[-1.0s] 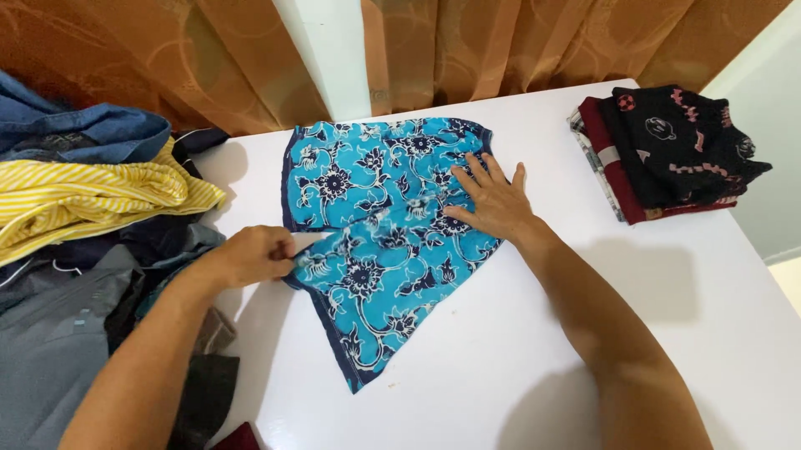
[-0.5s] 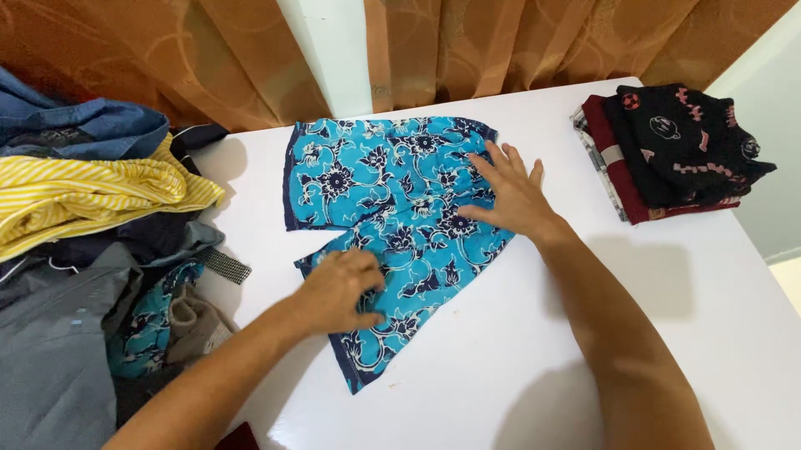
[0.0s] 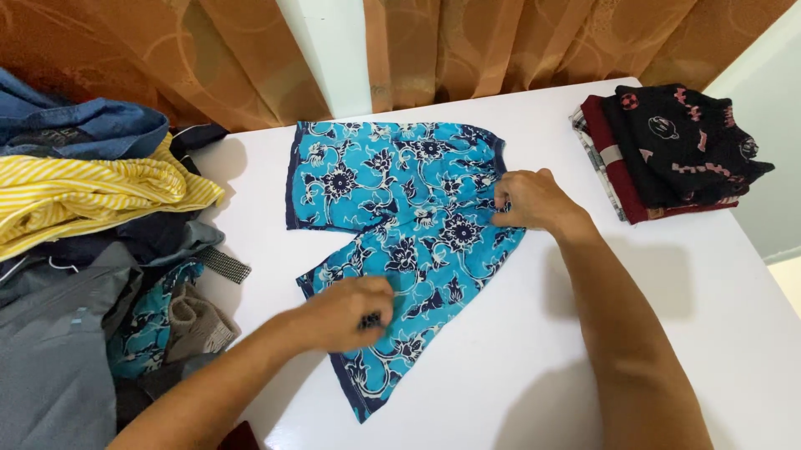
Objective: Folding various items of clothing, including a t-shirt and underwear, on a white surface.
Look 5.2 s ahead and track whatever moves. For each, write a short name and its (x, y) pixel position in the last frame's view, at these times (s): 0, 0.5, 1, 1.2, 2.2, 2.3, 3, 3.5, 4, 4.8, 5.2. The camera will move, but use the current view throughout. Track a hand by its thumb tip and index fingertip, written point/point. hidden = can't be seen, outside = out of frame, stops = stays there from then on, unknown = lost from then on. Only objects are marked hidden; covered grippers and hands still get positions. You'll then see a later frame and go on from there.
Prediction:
blue floral shorts: (398, 235) (399, 236) (398, 236) (399, 236) (400, 236) (400, 236) (391, 240) (374, 181) (375, 163) (385, 176) (383, 172)
left hand: (378, 329)/(378, 320) (332, 235)/(317, 222) (345, 175)/(325, 149) (348, 171)/(322, 146) (346, 166)/(317, 143) (344, 168)/(317, 143) (343, 394)/(359, 373) (286, 175)/(300, 167) (295, 159)/(276, 123) (305, 199)/(291, 165) (304, 200)/(294, 171)
right hand: (494, 222)/(501, 210) (477, 201)/(483, 180) (445, 173)/(457, 143) (434, 177)/(450, 135) (458, 165)/(456, 149) (466, 169)/(463, 156) (520, 229)/(497, 217) (510, 146)/(510, 131) (486, 126)/(491, 110) (375, 228)/(384, 219) (386, 215)/(390, 217)

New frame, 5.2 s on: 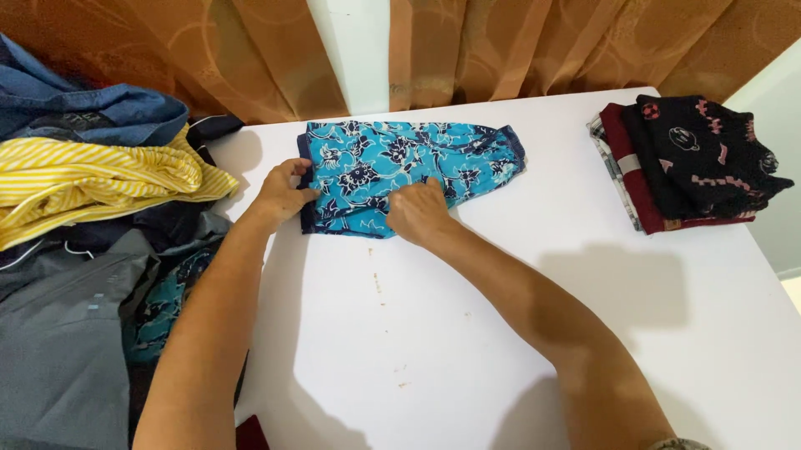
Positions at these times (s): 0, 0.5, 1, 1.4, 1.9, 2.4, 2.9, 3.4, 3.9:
blue floral shorts: (398, 171) (396, 178) (396, 204) (391, 199) stops
left hand: (318, 195)/(309, 166) (319, 201)/(309, 171) (311, 240)/(309, 206) (323, 163)/(322, 151) (330, 171)/(340, 154) (317, 153)/(315, 147) (316, 160)/(322, 149) (318, 160)/(322, 152) (307, 148)/(304, 141)
right hand: (400, 215)/(404, 217) (400, 242)/(405, 243) (404, 273)/(408, 267) (490, 180)/(478, 163) (481, 155)/(490, 157) (495, 161)/(501, 161) (494, 168)/(496, 159) (492, 160)/(494, 161) (495, 150)/(496, 149)

